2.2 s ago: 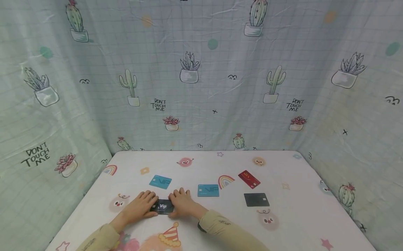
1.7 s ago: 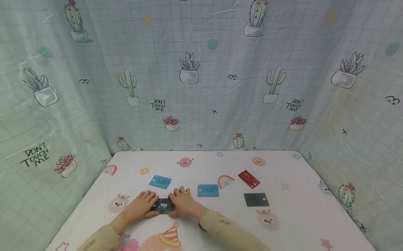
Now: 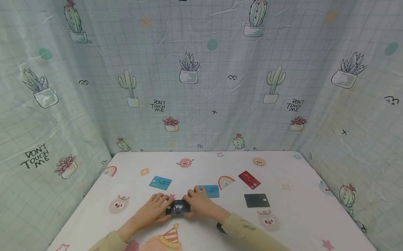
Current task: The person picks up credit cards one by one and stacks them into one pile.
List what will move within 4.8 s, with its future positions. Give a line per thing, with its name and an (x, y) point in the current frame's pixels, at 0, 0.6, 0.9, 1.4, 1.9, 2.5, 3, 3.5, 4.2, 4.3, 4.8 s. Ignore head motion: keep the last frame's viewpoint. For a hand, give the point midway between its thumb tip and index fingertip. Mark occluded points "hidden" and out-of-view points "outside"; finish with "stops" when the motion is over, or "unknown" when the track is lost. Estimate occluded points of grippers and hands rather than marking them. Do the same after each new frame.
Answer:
black VIP card: (178, 207) (184, 206) (187, 206) (194, 204) (199, 203) (203, 199) (206, 193) (208, 190) stops
left hand: (172, 208) (177, 209) (180, 209) (186, 206) (190, 205) (193, 200) (197, 193) (200, 191) stops
right hand: (182, 209) (188, 208) (191, 208) (198, 205) (204, 204) (210, 201) (213, 194) (215, 192) stops

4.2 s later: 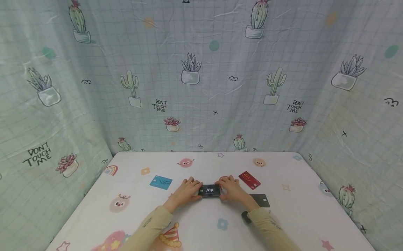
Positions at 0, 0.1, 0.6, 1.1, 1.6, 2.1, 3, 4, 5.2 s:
left hand: (201, 191) (201, 191) (201, 192) (201, 192) (200, 192) (200, 192) (201, 192) (209, 197) (241, 203)
right hand: (216, 192) (216, 192) (216, 192) (215, 192) (216, 192) (216, 193) (216, 192) (226, 199) (255, 205)

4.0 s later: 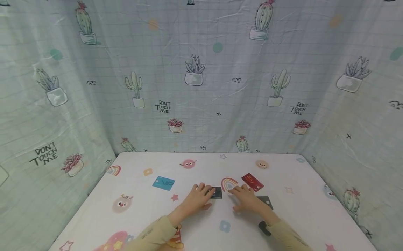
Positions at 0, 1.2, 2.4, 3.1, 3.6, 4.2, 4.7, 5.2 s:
left hand: (212, 198) (244, 205) (252, 205) stops
right hand: (229, 201) (258, 207) (267, 204) (266, 204) stops

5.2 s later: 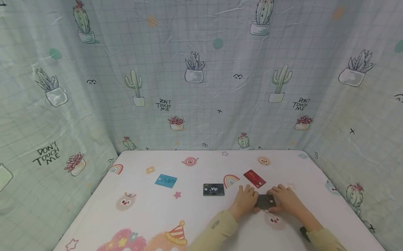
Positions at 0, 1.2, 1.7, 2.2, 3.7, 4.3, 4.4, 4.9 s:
plain black card: (264, 202) (258, 203) (252, 204) (246, 201) (221, 190) (216, 188) stops
left hand: (257, 203) (252, 206) (246, 205) (239, 203) (213, 191) (209, 190) stops
right hand: (268, 204) (262, 205) (256, 206) (249, 203) (224, 191) (220, 190) stops

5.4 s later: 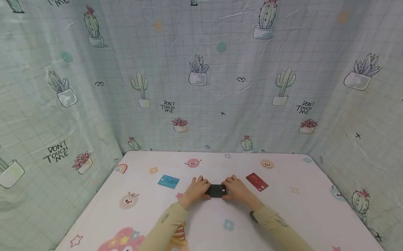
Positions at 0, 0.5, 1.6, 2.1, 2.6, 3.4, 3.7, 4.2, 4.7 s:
left hand: (209, 193) (210, 193) (209, 193) (209, 193) (209, 192) (203, 193) (195, 194) (181, 191) (172, 186)
right hand: (221, 192) (221, 193) (220, 193) (220, 193) (220, 192) (222, 192) (219, 191) (211, 190) (205, 190)

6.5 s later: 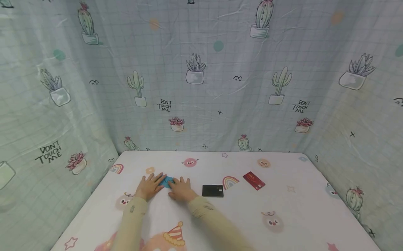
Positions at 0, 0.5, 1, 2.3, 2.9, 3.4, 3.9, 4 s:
light blue VIP card: (166, 182) (167, 182) (168, 183) (168, 183) (168, 184) (175, 183) (181, 185) (182, 185)
left hand: (162, 182) (163, 183) (164, 184) (164, 183) (164, 184) (171, 184) (175, 187) (176, 187)
right hand: (167, 188) (169, 188) (170, 186) (170, 185) (170, 184) (178, 183) (184, 185) (185, 185)

